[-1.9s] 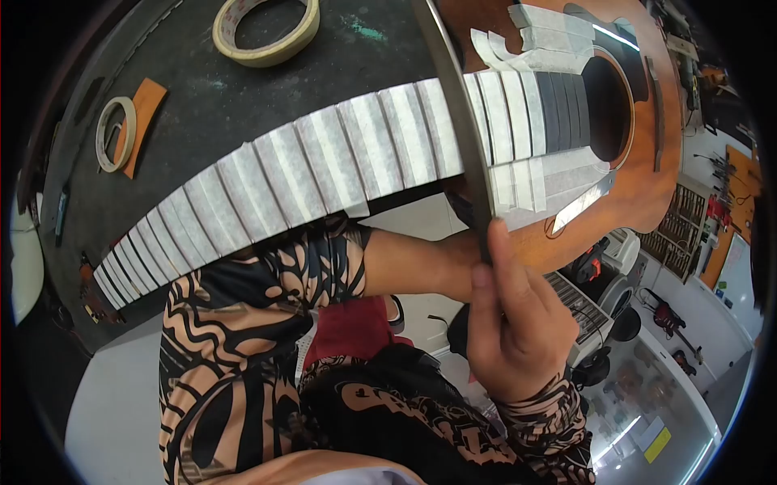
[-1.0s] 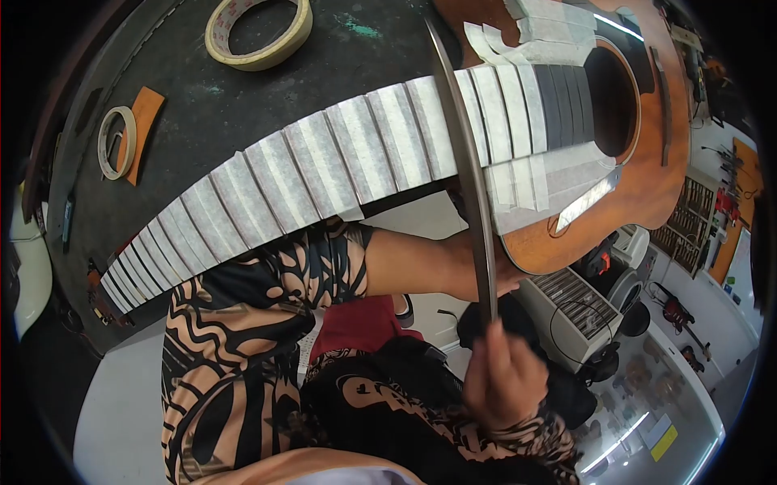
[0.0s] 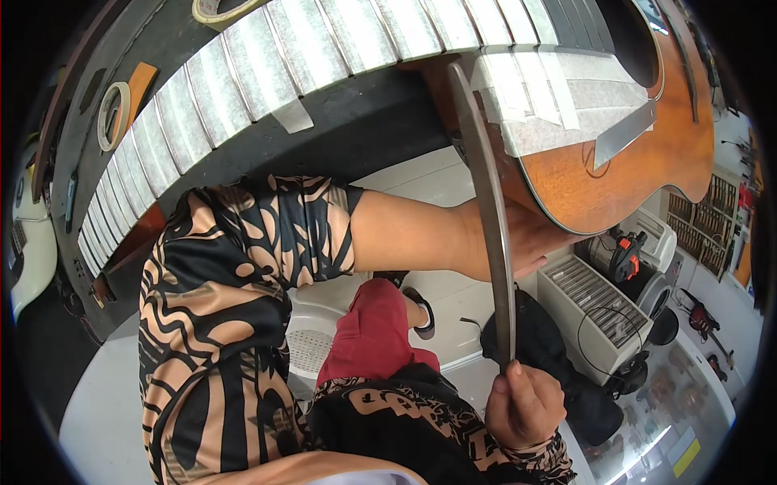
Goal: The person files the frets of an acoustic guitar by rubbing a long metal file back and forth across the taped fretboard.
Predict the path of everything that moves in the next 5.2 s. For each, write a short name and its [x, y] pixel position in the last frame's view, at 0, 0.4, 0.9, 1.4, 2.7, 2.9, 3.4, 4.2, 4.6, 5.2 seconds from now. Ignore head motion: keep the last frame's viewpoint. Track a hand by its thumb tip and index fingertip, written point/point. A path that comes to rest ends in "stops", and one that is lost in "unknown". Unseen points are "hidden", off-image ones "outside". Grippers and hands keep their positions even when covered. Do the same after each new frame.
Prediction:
long metal file: [490, 206] [500, 185] [472, 64] [445, 17] [460, 134] [448, 41] [449, 76] [485, 41] [527, 185] [467, 193]
acoustic guitar with taped fretboard: [486, 22] [496, 26] [502, 31] [509, 26] [473, 37] [471, 43] [467, 39] [481, 36] [461, 32] [470, 34]
left hand: [539, 259]/[583, 230] [538, 266]/[600, 232] [542, 263]/[596, 235] [538, 264]/[594, 233] [546, 266]/[597, 232] [544, 268]/[585, 232] [540, 267]/[585, 227] [538, 267]/[569, 238] [539, 269]/[591, 224] [545, 268]/[599, 227]
right hand: [495, 379]/[512, 360] [502, 369]/[518, 347] [510, 224]/[508, 139] [508, 221]/[502, 115] [509, 313]/[511, 261] [498, 223]/[497, 125] [488, 233]/[488, 152] [539, 189]/[529, 102] [532, 380]/[547, 338] [500, 376]/[506, 350]

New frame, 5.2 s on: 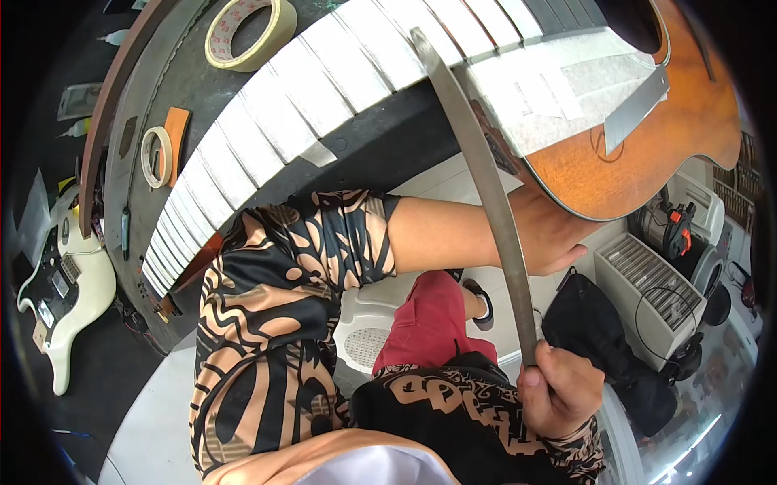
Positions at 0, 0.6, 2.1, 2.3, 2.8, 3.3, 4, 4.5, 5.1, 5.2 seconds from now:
long metal file: [489, 188] [411, 43] [542, 220] [509, 107] [550, 205] [566, 199] [535, 81] [570, 184] [530, 147] [480, 47]
acoustic guitar with taped fretboard: [467, 29] [477, 50] [490, 59] [503, 66] [508, 62] [528, 57] [545, 53] [552, 63] [524, 85] [519, 87]
left hand: [581, 253]/[629, 206] [577, 260]/[610, 219] [592, 252]/[643, 228] [590, 264]/[632, 233] [595, 252]/[642, 232] [587, 246]/[615, 223] [586, 243]/[602, 228] [571, 255]/[580, 246] [581, 258]/[594, 243] [584, 256]/[597, 241]
right hand: [533, 365]/[534, 339] [493, 194]/[465, 114] [554, 367]/[563, 350] [560, 321]/[568, 275] [555, 358]/[566, 334] [558, 355]/[567, 337] [560, 309]/[560, 257] [557, 363]/[564, 340] [554, 342]/[563, 311] [543, 242]/[533, 151]

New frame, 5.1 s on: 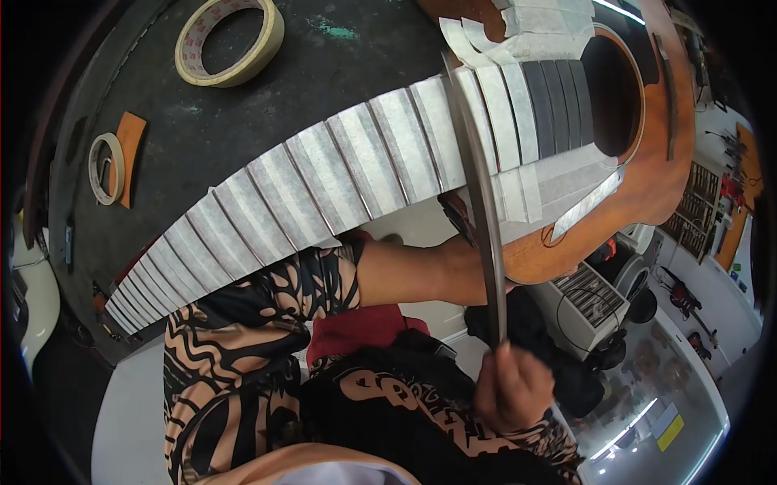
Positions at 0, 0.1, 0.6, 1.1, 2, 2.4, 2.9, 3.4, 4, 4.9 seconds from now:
long metal file: [481, 200] [469, 129] [480, 244] [461, 140] [526, 209] [473, 229] [444, 236] [434, 194] [449, 237] [482, 137]
acoustic guitar with taped fretboard: [480, 121] [475, 122] [455, 111] [444, 97] [449, 90] [451, 86] [442, 88] [419, 102] [429, 118] [424, 101]
left hand: [509, 280]/[521, 268] [512, 278]/[525, 265] [504, 279]/[526, 265] [515, 276]/[554, 262] [529, 284]/[573, 262] [513, 276]/[572, 265] [522, 279]/[566, 264] [524, 281]/[561, 256] [537, 278]/[568, 272] [527, 287]/[560, 271]
right hand: [487, 356]/[496, 340] [486, 296]/[495, 246] [487, 375]/[499, 361] [487, 290]/[493, 233] [519, 345]/[539, 307] [496, 369]/[499, 341] [479, 385]/[490, 369] [481, 355]/[490, 327] [481, 375]/[496, 356] [511, 247]/[504, 172]

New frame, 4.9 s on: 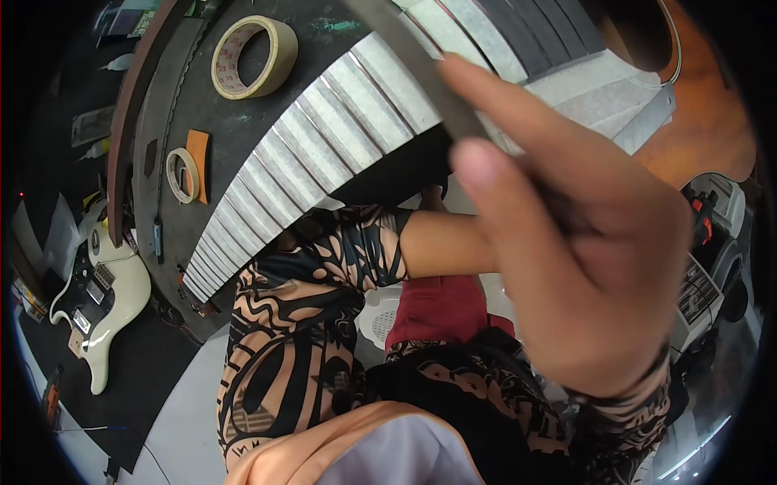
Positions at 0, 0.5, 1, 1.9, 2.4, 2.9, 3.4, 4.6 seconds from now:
long metal file: [419, 67] [532, 182] [521, 209] [424, 95] [476, 147] [529, 250] [524, 222] [499, 138]
acoustic guitar with taped fretboard: [449, 67] [448, 43] [450, 47] [460, 63] [475, 87] [491, 111] [501, 108] [513, 101]
left hand: [596, 262]/[633, 242] [585, 251]/[638, 231] [587, 244]/[640, 227] [582, 250]/[626, 225] [581, 251]/[617, 227] [580, 248]/[611, 227] [579, 249]/[603, 231] [582, 216]/[602, 212]
right hand: [493, 181]/[478, 100] [574, 390]/[575, 336] [540, 392]/[542, 357] [512, 240]/[483, 173] [532, 358]/[535, 326] [550, 393]/[555, 376] [543, 375]/[547, 358] [534, 353]/[538, 325]

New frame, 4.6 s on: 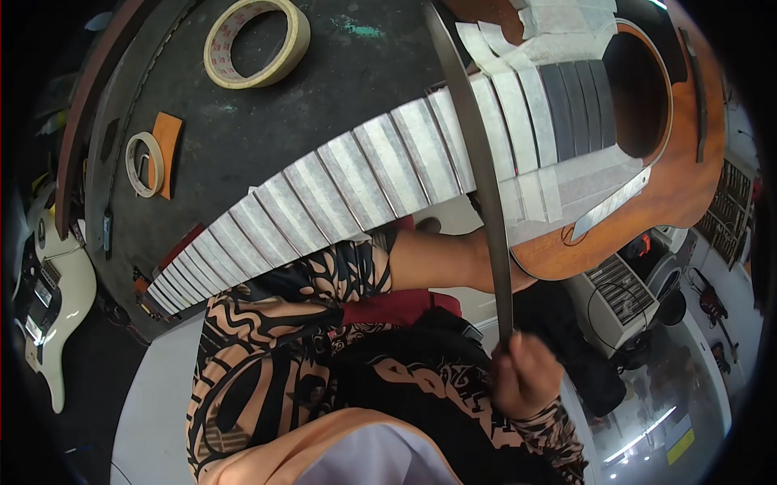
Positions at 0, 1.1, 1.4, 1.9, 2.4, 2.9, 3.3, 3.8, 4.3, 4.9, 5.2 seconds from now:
long metal file: [483, 170] [456, 145] [460, 205] [470, 245] [466, 199] [463, 190] [468, 187] [511, 215] [473, 228] [475, 142] [465, 243]
acoustic guitar with taped fretboard: [492, 129] [448, 116] [451, 110] [454, 108] [461, 88] [450, 87] [447, 83] [451, 81] [455, 78] [435, 93] [442, 109]
left hand: [538, 238]/[555, 236] [531, 272]/[559, 261] [534, 271]/[566, 258] [538, 270]/[579, 254] [547, 269]/[593, 254] [545, 266]/[583, 251] [540, 265]/[585, 253] unknown
right hand: [498, 354]/[508, 333] [511, 311]/[512, 275] [504, 360]/[515, 345] [498, 369]/[507, 358] [491, 345]/[499, 326] [497, 307]/[498, 276] [495, 304]/[498, 271] [508, 376]/[514, 363] [497, 377]/[503, 364] [519, 282]/[515, 239] [502, 366]/[509, 354]

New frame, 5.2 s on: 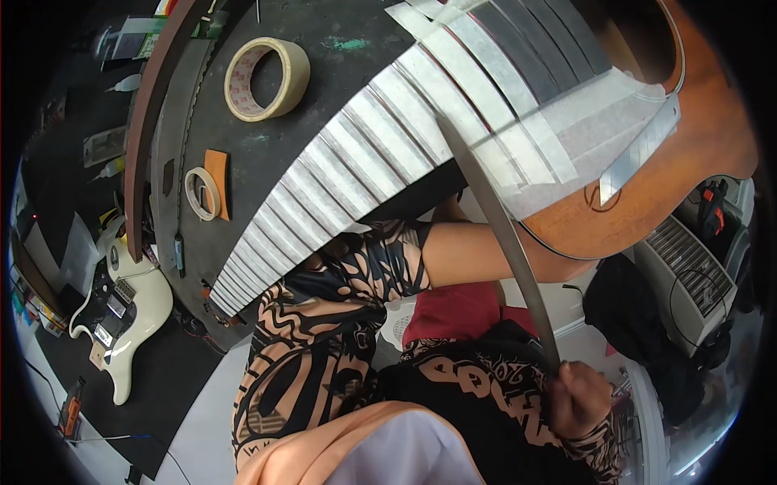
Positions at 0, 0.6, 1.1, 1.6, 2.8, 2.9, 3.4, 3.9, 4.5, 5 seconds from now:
long metal file: [506, 233] [520, 261] [522, 251] [532, 137] [477, 123] [496, 132] [486, 121] [483, 106] [509, 106] [544, 214]
acoustic guitar with taped fretboard: [452, 97] [467, 127] [482, 136] [496, 120] [497, 70] [501, 70] [517, 86] [524, 108] [503, 104] [457, 68]
left hand: [588, 260]/[623, 233] [558, 270]/[587, 245] [530, 276]/[553, 254] [575, 272]/[588, 255] [582, 256]/[598, 239] [583, 256]/[597, 241] [586, 262]/[601, 246] [590, 260]/[606, 243] [592, 261]/[607, 242] [585, 248]/[600, 231]
right hand: [555, 370]/[558, 356] [567, 372]/[574, 358] [564, 371]/[567, 357] [569, 353]/[574, 329] [530, 312]/[523, 267] [539, 331]/[537, 297] [538, 314]/[533, 276] [545, 315]/[540, 269] [560, 320]/[556, 272] [573, 377]/[579, 366]

